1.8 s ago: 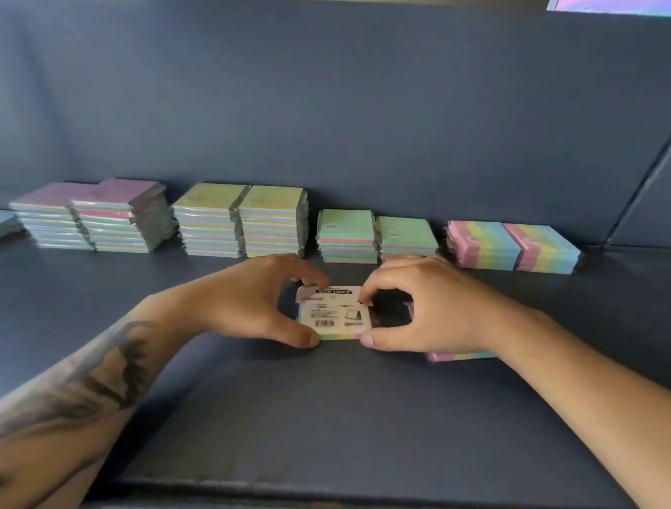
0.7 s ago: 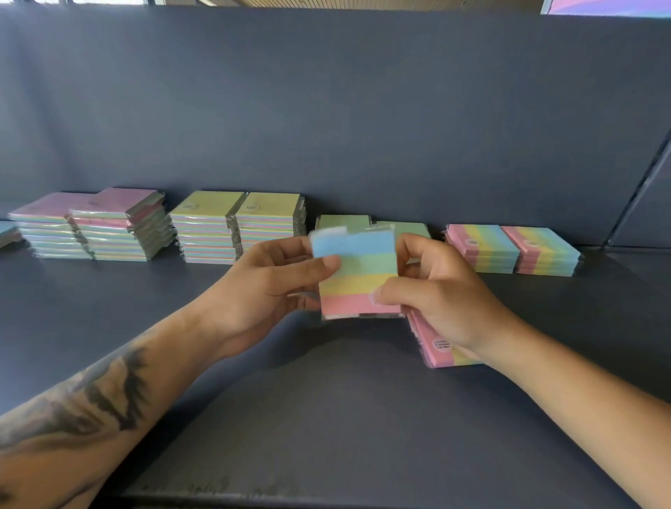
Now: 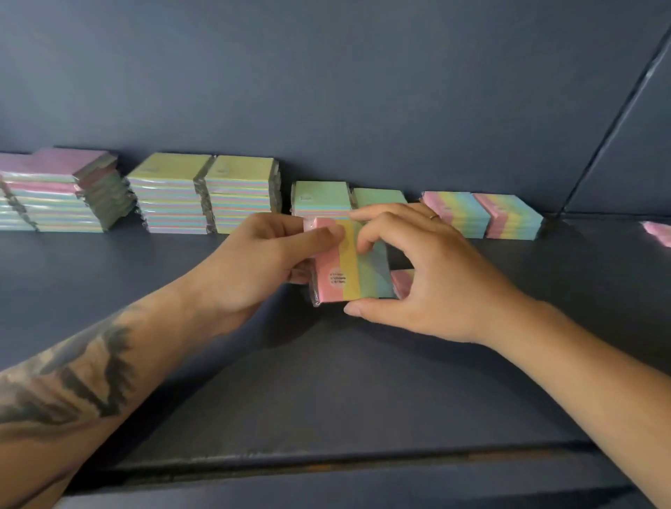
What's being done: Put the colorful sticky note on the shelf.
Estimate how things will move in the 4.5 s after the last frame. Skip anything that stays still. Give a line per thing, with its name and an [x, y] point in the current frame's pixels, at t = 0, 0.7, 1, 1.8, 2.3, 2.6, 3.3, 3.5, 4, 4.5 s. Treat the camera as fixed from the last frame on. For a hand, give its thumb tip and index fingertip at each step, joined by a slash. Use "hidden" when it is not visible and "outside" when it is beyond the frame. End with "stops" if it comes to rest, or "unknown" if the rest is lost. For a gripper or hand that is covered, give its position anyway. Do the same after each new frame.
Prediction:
rainbow striped sticky note pack: [350, 260] [493, 215] [464, 206] [456, 200] stops
rainbow striped sticky note pack: [405, 283] [405, 283] [405, 283] [405, 283] [405, 283] [410, 288] [510, 212] [513, 189] [501, 200] [496, 198]
left hand: [341, 239]/[343, 252] [484, 320]/[431, 260] [477, 322]/[425, 267] [473, 318]/[420, 270] [458, 324]/[402, 260] [454, 325]/[412, 272] [464, 309]/[415, 249] [466, 310]/[421, 258] [464, 310]/[419, 259] [471, 309]/[418, 262]
right hand: [350, 312]/[363, 257] [491, 241]/[485, 208] [463, 221]/[453, 200] [462, 213]/[452, 197] [454, 247]/[442, 232] [456, 329]/[434, 276] [522, 249]/[504, 207] [537, 216]/[526, 187] [513, 221]/[504, 202] [498, 221]/[491, 194]

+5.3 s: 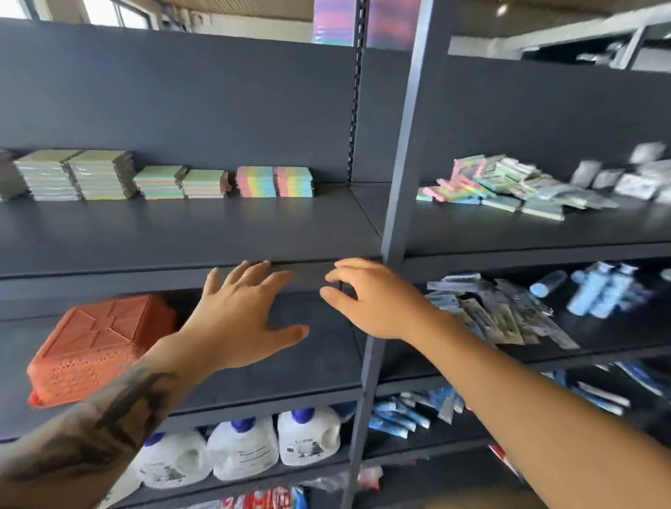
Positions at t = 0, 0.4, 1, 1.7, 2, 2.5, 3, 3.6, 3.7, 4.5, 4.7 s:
rainbow striped sticky note pack: hidden [456, 189] [456, 189] [456, 187] [458, 188] [479, 261] [296, 466] [129, 306] [149, 270] [248, 220] [255, 219]
rainbow striped sticky note pack: hidden [479, 186] [479, 186] [478, 180] [496, 177] [511, 233] [378, 362] [227, 240] [231, 228] [289, 215] [290, 214]
left hand: [312, 326]/[293, 267] [517, 295]/[497, 262] [492, 206]/[473, 192] [475, 198]/[450, 189] [476, 202]/[450, 180] [515, 280]/[469, 245] [373, 490]/[261, 469] [164, 334]/[95, 294] [178, 295]/[122, 256] [245, 224]/[255, 198] [271, 217]/[283, 190]
right hand: [324, 286]/[325, 274] [504, 243]/[504, 251] [515, 198]/[507, 184] [483, 194]/[475, 179] [497, 195]/[490, 177] [521, 256]/[501, 232] [390, 402]/[358, 365] [224, 270]/[211, 240] [228, 257]/[217, 231] [290, 230]/[296, 197] [291, 229]/[297, 195]

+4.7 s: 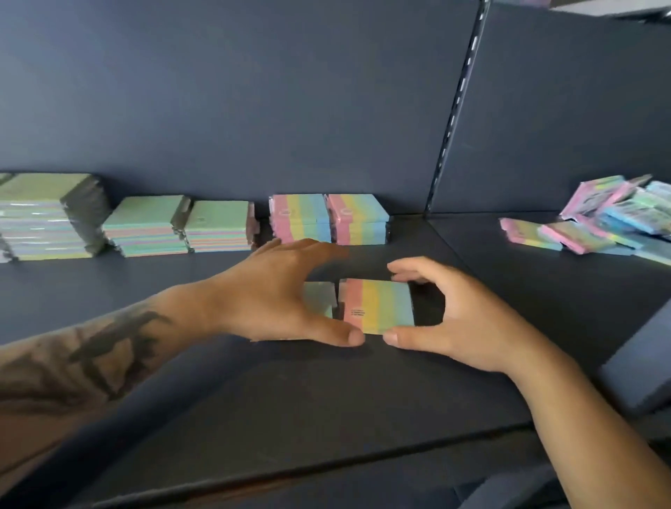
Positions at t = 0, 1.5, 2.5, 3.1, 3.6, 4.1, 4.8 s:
rainbow striped sticky note pack: [318, 297] [318, 297] [318, 297] [318, 297] [299, 294] [317, 227] [301, 201]
rainbow striped sticky note pack: [377, 305] [362, 202] [352, 200] stops
left hand: [361, 337]/[355, 252] [347, 299]/[324, 275] [343, 293]/[326, 278] [291, 353]/[295, 278] [284, 330]/[282, 272] [285, 309]/[259, 223] [284, 323]/[277, 267]
right hand: [386, 341]/[383, 264] [363, 224]/[353, 202] [358, 244]/[345, 200] [321, 302]/[320, 279] [306, 333]/[302, 275] [307, 263]/[302, 216] [299, 220]/[292, 194]

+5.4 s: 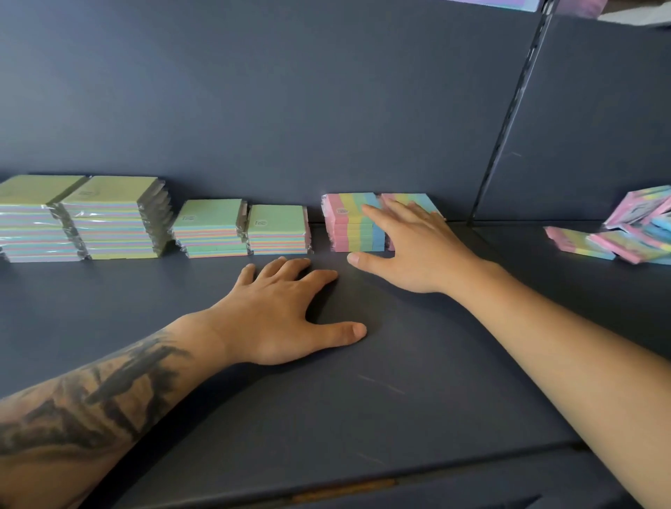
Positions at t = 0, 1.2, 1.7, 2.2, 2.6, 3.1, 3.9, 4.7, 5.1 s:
rainbow striped sticky note pack: [629, 247] [629, 247] [629, 247] [629, 247] [633, 246] outside outside [340, 335] [362, 322]
rainbow striped sticky note pack: hidden outside outside outside [667, 241] outside outside [411, 302] [434, 300]
left hand: [364, 326]/[340, 273] outside outside outside/[625, 224] [662, 264]/[622, 250] outside outside [370, 368]/[318, 311] [369, 363]/[359, 278]
right hand: [349, 253]/[364, 201] outside outside outside outside outside outside [425, 334]/[390, 285] [424, 332]/[395, 276]

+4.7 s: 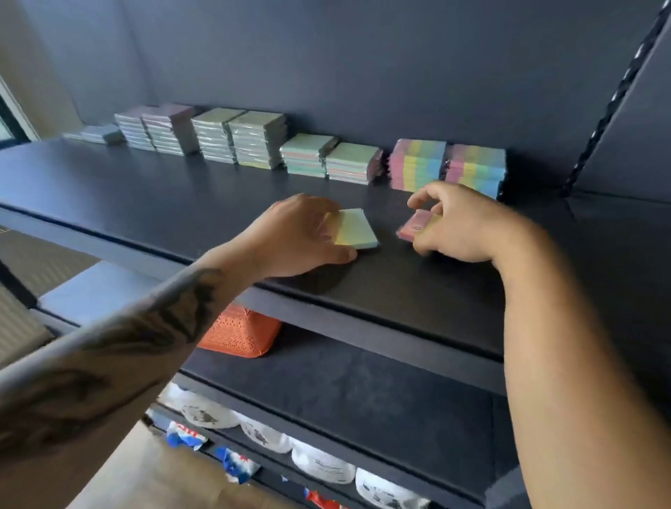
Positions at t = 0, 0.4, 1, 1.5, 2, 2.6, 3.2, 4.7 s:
rainbow striped sticky note pack: [347, 228] [372, 230] [367, 221] [414, 142] [414, 145] [417, 145] stops
rainbow striped sticky note pack: [421, 227] [441, 229] [446, 232] [450, 235] [450, 235] [450, 235] [450, 235] [469, 151]
left hand: [356, 252]/[341, 211] [360, 252]/[388, 201] [326, 235]/[360, 189] [327, 235]/[359, 191] [340, 218]/[363, 195] [341, 221]/[362, 196] [392, 235]/[409, 206] [407, 231]/[420, 210]
right hand: [416, 249]/[405, 207] [411, 243]/[408, 198] [348, 239]/[355, 207] [399, 155]/[403, 134] [406, 155]/[404, 141] [411, 158]/[407, 136] [435, 204]/[432, 187] [454, 165]/[453, 150]

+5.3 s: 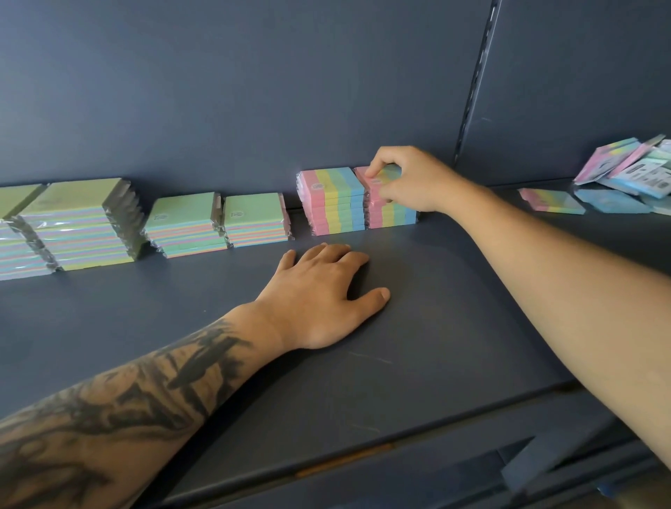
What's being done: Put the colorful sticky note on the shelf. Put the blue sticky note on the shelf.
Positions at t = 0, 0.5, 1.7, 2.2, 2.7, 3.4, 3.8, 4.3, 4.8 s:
rainbow striped sticky note pack: [551, 200] [551, 200] [551, 200] [551, 200] [560, 206] outside outside hidden [180, 396]
blue sticky note pack: [611, 200] [611, 200] [611, 200] [611, 200] [600, 204] outside outside outside [314, 320]
left hand: [387, 287]/[369, 254] [387, 288]/[369, 256] outside outside/[613, 196] [603, 212]/[572, 193] outside unknown
right hand: [386, 192]/[369, 179] [399, 224]/[380, 175] outside outside [623, 212]/[617, 199] outside outside outside [317, 384]/[308, 335]

